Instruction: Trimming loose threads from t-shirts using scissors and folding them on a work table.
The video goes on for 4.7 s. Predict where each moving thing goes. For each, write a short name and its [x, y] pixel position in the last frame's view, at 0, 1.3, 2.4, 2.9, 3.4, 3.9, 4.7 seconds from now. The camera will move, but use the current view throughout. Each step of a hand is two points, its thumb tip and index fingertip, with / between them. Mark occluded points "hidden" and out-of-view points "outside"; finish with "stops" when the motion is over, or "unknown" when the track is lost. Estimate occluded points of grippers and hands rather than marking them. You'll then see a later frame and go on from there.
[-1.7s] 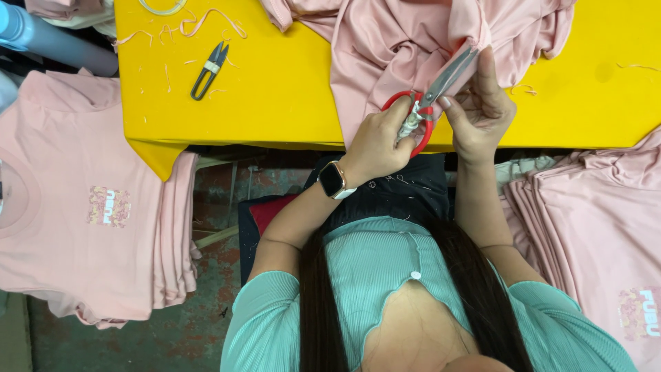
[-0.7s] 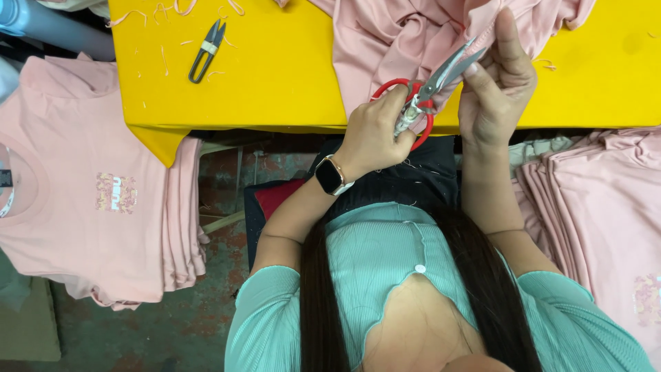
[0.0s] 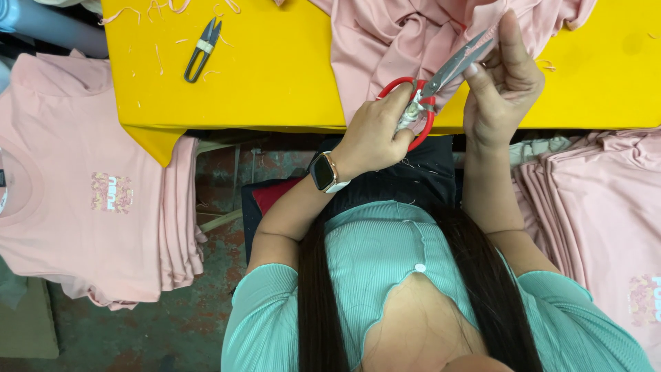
red-handled scissors: [424, 92] [421, 96] [427, 87] [428, 83] [430, 82] [406, 71] [398, 96]
loose pink t-shirt: [429, 33] [430, 33] [431, 28] [429, 24] [430, 26] [444, 29] [423, 32]
left hand: [407, 130]/[415, 95] [403, 129]/[408, 104] [409, 123]/[415, 103] [413, 121]/[415, 100] [420, 120]/[418, 100] [406, 111]/[415, 92] [381, 131]/[386, 98]
right hand: [467, 64]/[510, 18] [464, 66]/[505, 22] [462, 66]/[499, 24] [450, 69]/[493, 12] [442, 72]/[491, 17] [444, 75]/[489, 21] [434, 69]/[461, 21]

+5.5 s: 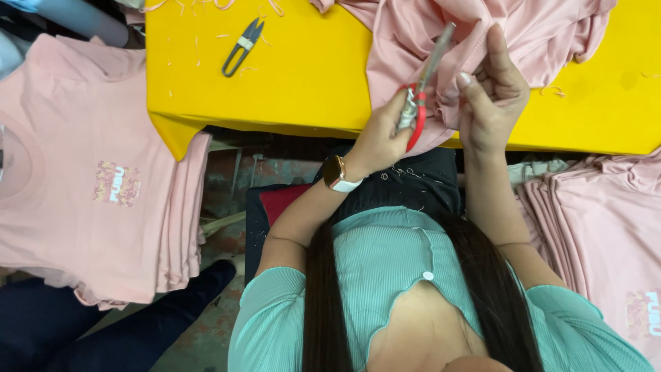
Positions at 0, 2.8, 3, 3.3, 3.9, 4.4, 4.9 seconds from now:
red-handled scissors: [420, 90] [240, 137] [228, 143] [252, 57] [318, 137] [359, 162] [391, 153]
loose pink t-shirt: [463, 41] [431, 64] [419, 62] [434, 59] [446, 53] [426, 68] [426, 79]
left hand: [410, 124]/[425, 103] [272, 141]/[266, 123] [258, 142]/[250, 134] [270, 80]/[253, 71] [331, 163]/[330, 154] [358, 184]/[354, 177] [377, 174]/[378, 155]

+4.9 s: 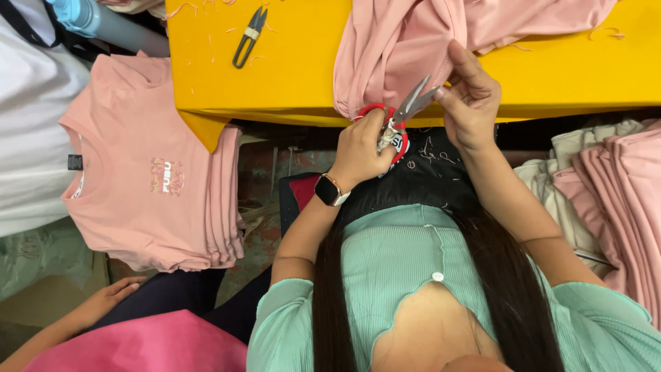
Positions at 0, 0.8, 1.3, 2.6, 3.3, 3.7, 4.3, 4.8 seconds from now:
red-handled scissors: [398, 120] [392, 112] [400, 113] [407, 113] [412, 109] [416, 103] [418, 103] [418, 98]
left hand: [385, 144]/[384, 123] [387, 140]/[382, 120] [383, 143]/[384, 122] [390, 142]/[392, 127] [394, 138]/[399, 118] [399, 137]/[404, 108] stops
right hand: [435, 92]/[455, 47] [435, 85]/[468, 21] [432, 86]/[466, 26] [444, 79]/[472, 34] [448, 78]/[467, 39] [439, 83]/[470, 34] stops

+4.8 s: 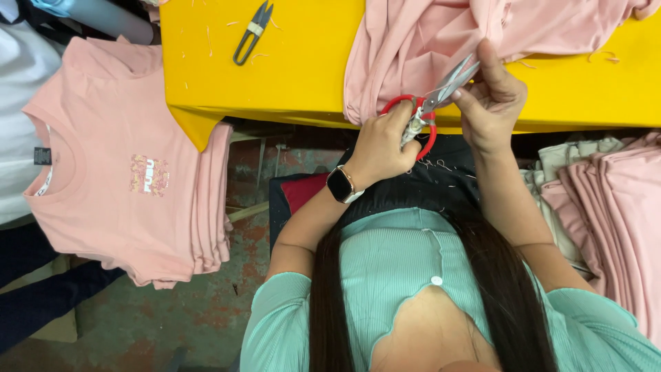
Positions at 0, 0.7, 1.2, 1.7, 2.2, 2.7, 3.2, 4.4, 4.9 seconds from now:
red-handled scissors: [427, 106] [428, 108] [430, 106] [427, 108] [415, 87] [372, 137] [346, 126] [404, 129] [411, 128]
loose pink t-shirt: [442, 36] [455, 34] [455, 33] [456, 33] [456, 36] [448, 55] [427, 55] [439, 51] [438, 50]
left hand: [407, 141]/[412, 116] [409, 139]/[416, 109] [411, 139]/[415, 113] [408, 138]/[416, 115] [437, 114]/[420, 87] [389, 165]/[385, 144] [359, 145]/[346, 138] [391, 152]/[390, 136] [405, 148]/[400, 128]
right hand: [452, 93]/[485, 46] [454, 92]/[486, 45] [456, 89]/[488, 42] [453, 90]/[489, 41] [442, 110]/[466, 65] unknown

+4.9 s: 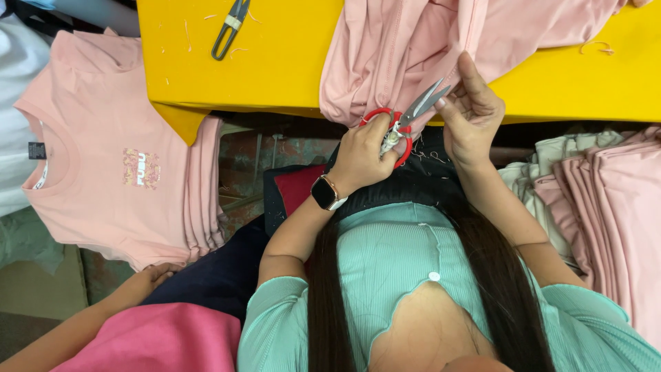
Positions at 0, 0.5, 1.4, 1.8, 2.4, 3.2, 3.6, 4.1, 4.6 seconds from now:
red-handled scissors: [402, 123] [404, 120] [411, 117] [408, 119] [409, 117] [413, 112] [404, 113] [406, 112] [413, 109]
loose pink t-shirt: [429, 41] [427, 44] [424, 46] [425, 46] [435, 29] [430, 36] [425, 10] [429, 31] [436, 33]
left hand: [395, 144]/[391, 123] [395, 142]/[394, 122] [402, 140]/[399, 118] [400, 142]/[397, 118] [400, 140]/[396, 124] [398, 143]/[399, 118] [402, 135]/[393, 128] [399, 134]/[394, 114] [402, 135]/[399, 111]
right hand: [435, 100]/[465, 58] [435, 97]/[468, 56] [439, 98]/[473, 56] [441, 97]/[471, 57] [442, 96]/[470, 56] [441, 96]/[475, 51] [458, 80]/[484, 43] [437, 91]/[475, 43] [441, 91]/[479, 45]

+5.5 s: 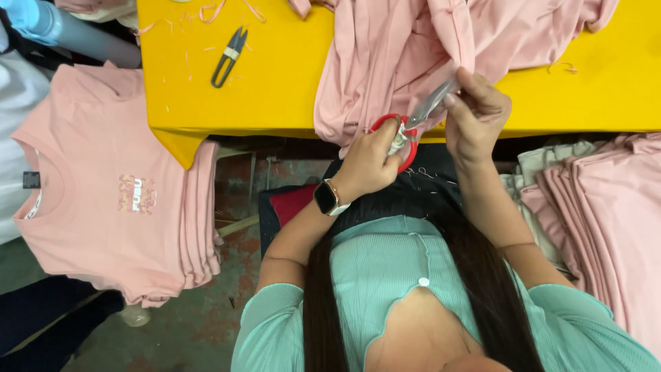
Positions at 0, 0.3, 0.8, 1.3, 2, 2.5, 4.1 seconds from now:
red-handled scissors: [409, 125] [416, 122] [415, 124] [411, 127] [418, 117] [419, 117] [417, 109]
left hand: [400, 154]/[402, 129] [409, 143]/[403, 125] [408, 145]/[401, 127] [398, 152]/[397, 138] [408, 141]/[406, 123] [402, 144]/[405, 129] [399, 138]/[404, 107]
right hand: [448, 102]/[470, 72] [441, 107]/[472, 63] [442, 106]/[474, 63] [445, 105]/[470, 71] [446, 99]/[479, 57] [455, 90]/[481, 56] [437, 102]/[478, 55]

